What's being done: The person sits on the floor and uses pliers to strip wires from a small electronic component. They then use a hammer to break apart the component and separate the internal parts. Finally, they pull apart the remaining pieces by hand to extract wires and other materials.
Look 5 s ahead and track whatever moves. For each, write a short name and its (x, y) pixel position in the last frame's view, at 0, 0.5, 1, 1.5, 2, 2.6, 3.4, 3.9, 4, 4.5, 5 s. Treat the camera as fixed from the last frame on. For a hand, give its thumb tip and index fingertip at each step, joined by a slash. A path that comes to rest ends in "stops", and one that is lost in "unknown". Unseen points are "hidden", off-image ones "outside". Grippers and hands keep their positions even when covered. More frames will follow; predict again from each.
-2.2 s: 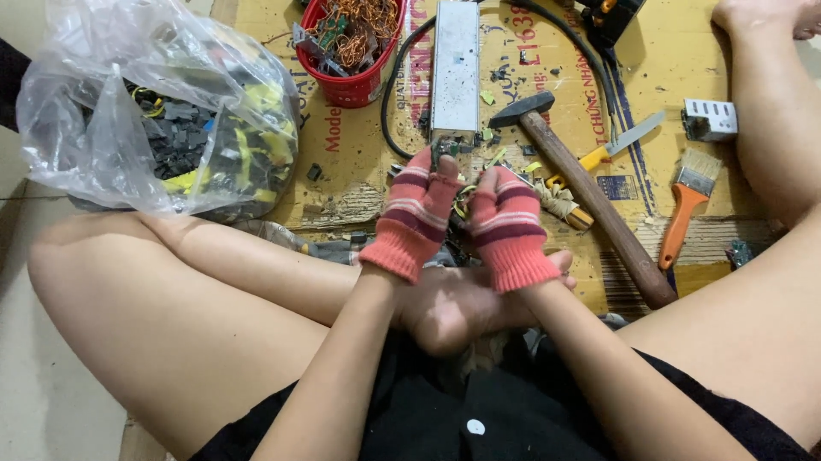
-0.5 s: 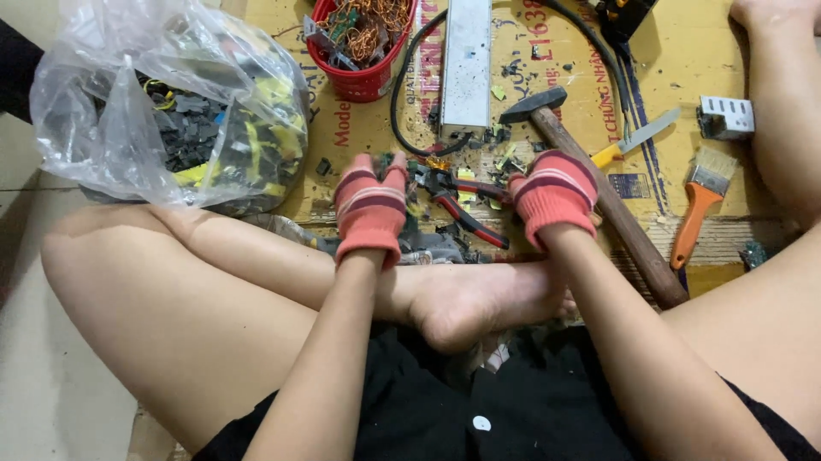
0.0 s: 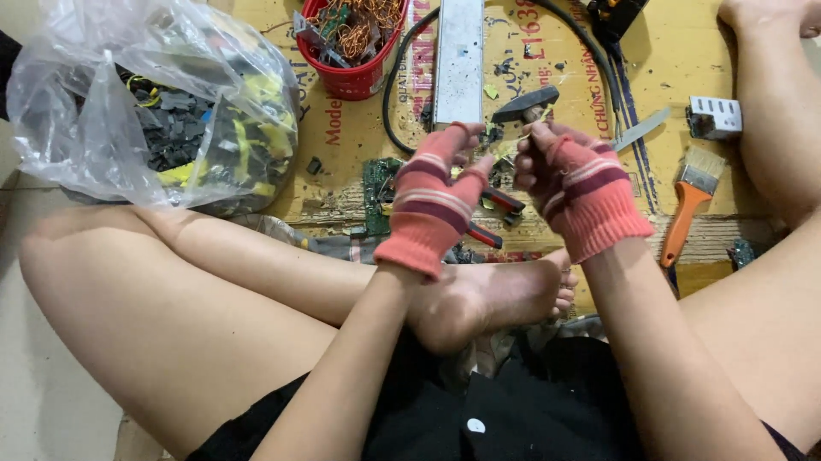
green circuit board: (381, 192) (381, 192) (384, 191) (386, 190) (382, 191) (423, 186) (390, 186) (383, 172) (382, 172) (379, 171) (404, 184)
screwdriver with wrapped tan handle: (555, 193) (555, 193) (555, 193) (555, 193) (555, 193) (555, 193) (539, 177) (441, 225) (440, 223) (431, 208) (440, 194)
small yellow-taped transformer: hidden hidden hidden hidden hidden (433, 175) (402, 174) (398, 162) (396, 163) (394, 161) (416, 177)
left hand: (493, 157)/(486, 129) (509, 170)/(500, 144) (424, 155)/(422, 144) (393, 158)/(387, 155) (359, 145)/(362, 164) (382, 129)/(394, 171) (339, 115)/(373, 162) (329, 142)/(378, 150) (330, 139)/(382, 148) (328, 130)/(387, 136) (355, 128)/(390, 156)
right hand: (541, 125)/(542, 124) (526, 137)/(519, 148) (594, 125)/(605, 115) (482, 185)/(477, 182) (407, 204)/(404, 181) (432, 179)/(440, 181) (506, 186)/(509, 175) (445, 234)/(430, 217) (447, 218)/(432, 205) (431, 197)/(427, 222) (443, 187)/(443, 198)

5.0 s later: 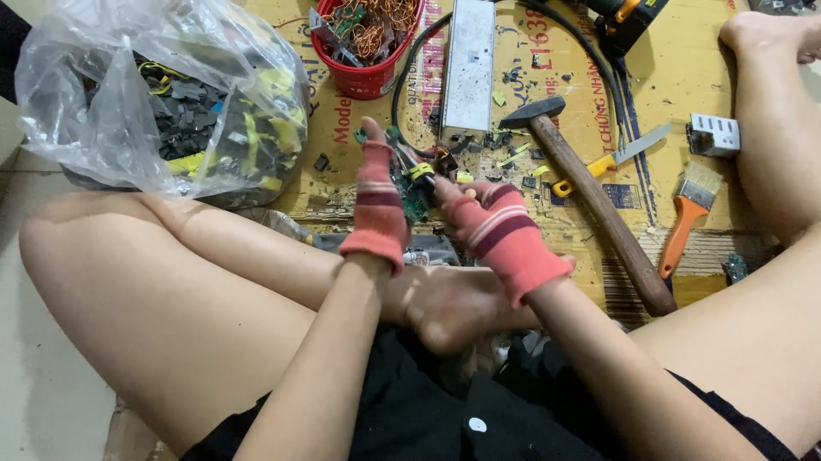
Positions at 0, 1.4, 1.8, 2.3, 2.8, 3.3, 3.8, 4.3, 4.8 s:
green circuit board: (409, 179) (419, 171) (426, 158) (418, 154) (438, 154) (453, 174) (426, 191) (399, 149) (424, 178)
screwdriver with wrapped tan handle: (444, 192) (452, 181) (465, 191) (467, 194) (463, 203) (510, 214) (522, 217) (518, 190) hidden
small yellow-taped transformer: (419, 173) (435, 162) (448, 155) (441, 147) hidden hidden hidden hidden hidden
left hand: (362, 118)/(392, 150) (373, 85)/(409, 119) (358, 97)/(402, 124) (354, 81)/(402, 111) (478, 143)/(457, 138) (493, 178)/(473, 158) (432, 123)/(467, 146) (327, 93)/(393, 102) (364, 110)/(429, 134)
right hand: (446, 185)/(443, 196) (437, 175)/(449, 178) (478, 145)/(464, 199) (467, 169)/(462, 193) (440, 230)/(468, 222) (512, 231)/(506, 213) (542, 232)/(516, 201) (517, 214)/(525, 180) (439, 206)/(447, 195)

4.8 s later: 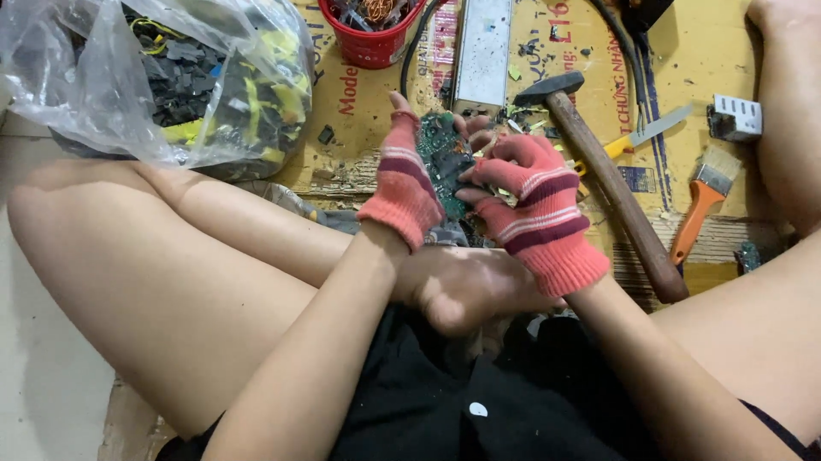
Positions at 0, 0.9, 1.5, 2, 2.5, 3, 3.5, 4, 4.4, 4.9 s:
green circuit board: (444, 161) (462, 176) (474, 186) (555, 134) (549, 147) (605, 136) stops
small yellow-taped transformer: hidden hidden hidden (404, 146) (404, 146) (404, 146) (464, 158) (482, 162) (488, 167) (481, 177)
left hand: (381, 89)/(448, 116) (416, 102)/(480, 131) (416, 101)/(483, 149) (375, 132)/(380, 126) (422, 136)/(430, 130) (392, 159)/(383, 130) (458, 166)/(461, 150) (480, 171)/(479, 159) (480, 169)/(484, 186) (467, 190)/(477, 189)
right hand: (456, 192)/(465, 181) (469, 174)/(479, 156) (502, 159)/(512, 157) (595, 136)/(609, 137) (587, 138)/(596, 133) (650, 149)/(661, 153) (486, 164)/(492, 142) (494, 161)/(498, 164) (494, 165)/(501, 176) (501, 163)/(513, 172)

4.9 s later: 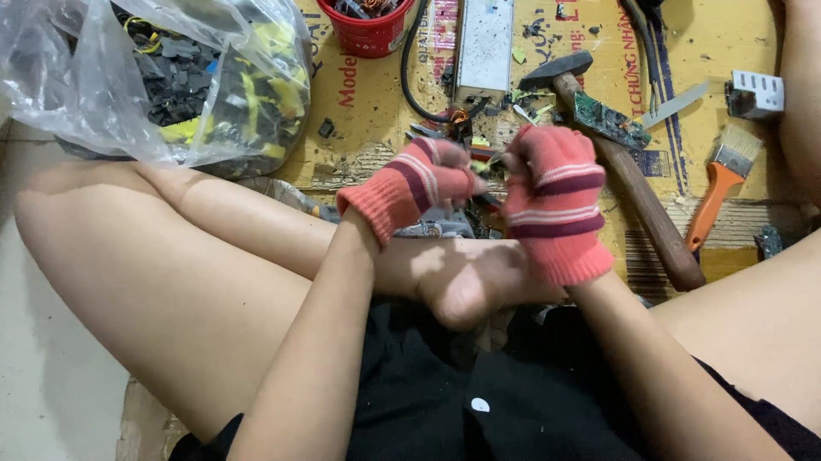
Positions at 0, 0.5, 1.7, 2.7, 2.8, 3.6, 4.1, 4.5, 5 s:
small yellow-taped transformer: (482, 168) (487, 162) (506, 174) (511, 165) (511, 176) (517, 153) (498, 149) (490, 129) (484, 156)
thin yellow tape strip: hidden hidden (534, 137) (542, 123) (528, 172) (550, 119) (530, 130) (533, 122) (517, 153)
left hand: (467, 181)/(477, 180) (488, 147)/(492, 147) (498, 186)/(505, 158) (494, 170)/(509, 168) (499, 177)/(514, 169) (511, 146)/(506, 147) (498, 151)/(504, 151) (487, 135)/(478, 107) (489, 167)/(497, 143)
right hand: (502, 152)/(514, 161) (532, 129)/(538, 135) (565, 112)/(557, 116) (559, 120)/(575, 112) (559, 122)/(571, 114) (580, 99)/(581, 98) (560, 116)/(565, 121) (567, 109)/(565, 118) (588, 101)/(598, 95)

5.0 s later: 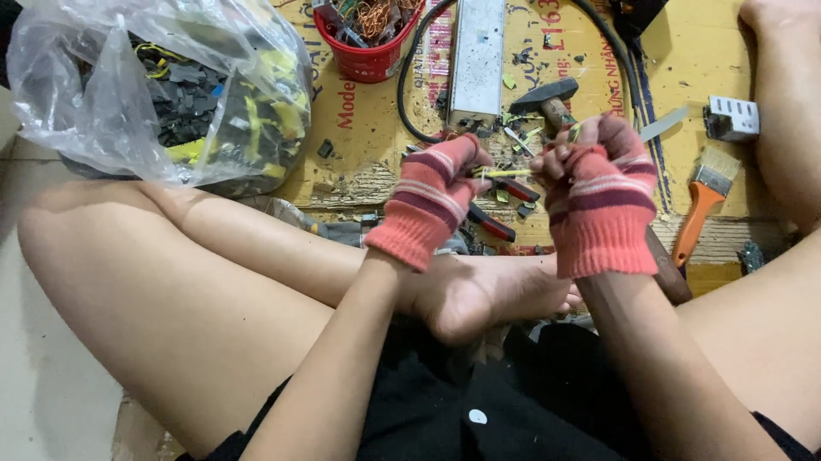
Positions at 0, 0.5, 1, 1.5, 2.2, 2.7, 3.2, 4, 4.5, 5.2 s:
small yellow-taped transformer: (480, 173) (489, 188) (476, 200) (476, 195) (482, 176) (524, 229) (539, 164) (500, 191) (486, 181) (440, 171)
thin yellow tape strip: (512, 172) (515, 185) (519, 198) hidden hidden hidden (553, 236) (523, 205) (508, 189) (680, 150)
left hand: (485, 184)/(493, 162) (475, 193)/(487, 162) (489, 222)/(489, 199) (472, 202)/(485, 185) (506, 174)/(497, 167) (430, 165)/(432, 159) (513, 169)/(510, 163) (504, 168)/(485, 163) (478, 169)/(482, 169) (439, 177)/(454, 164)
right hand: (579, 123)/(588, 118) (524, 168)/(537, 163) (595, 136)/(594, 131) (487, 200)/(481, 217) (511, 186)/(498, 207) (534, 212)/(514, 213) (562, 158)/(581, 198) (510, 205)/(513, 225) (531, 191)/(534, 214) (672, 157)/(661, 159)

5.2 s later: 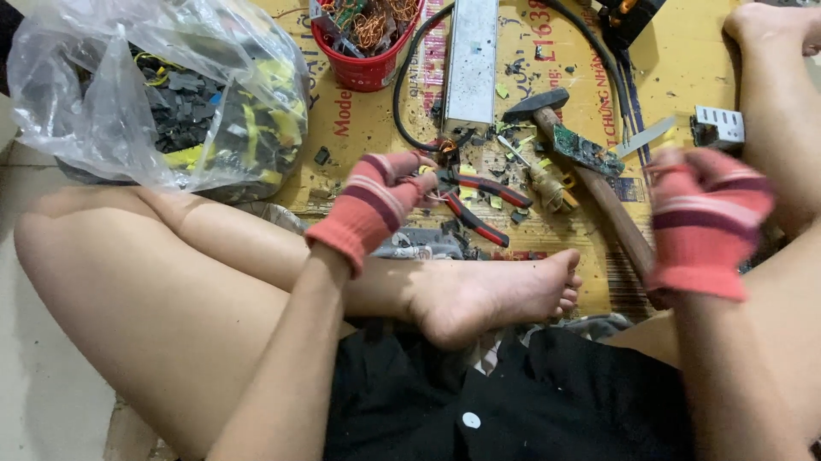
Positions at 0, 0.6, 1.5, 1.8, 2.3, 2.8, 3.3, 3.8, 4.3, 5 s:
small yellow-taped transformer: (432, 175) (468, 177) (500, 175) (507, 168) (510, 170) (519, 165) (514, 176) (500, 183) (499, 194) (478, 205)
thin yellow tape strip: (665, 151) (634, 157) (565, 169) stops
left hand: (432, 182)/(446, 169) (477, 199)/(474, 164) (505, 195)/(500, 156) (477, 178)/(454, 103) (482, 181)/(491, 185) (493, 174)/(507, 154) (491, 181)/(501, 164) (481, 180)/(488, 165) (481, 177)/(495, 170) (465, 186)/(471, 192)
right hand: (658, 158)/(648, 161) (506, 173)/(501, 166) (516, 195)/(504, 163) (521, 186)/(508, 156) (526, 179)/(516, 157) (519, 172)/(499, 155) (520, 182)/(503, 170) (512, 190)/(498, 185) (517, 196)/(506, 198) (493, 208)/(486, 210)

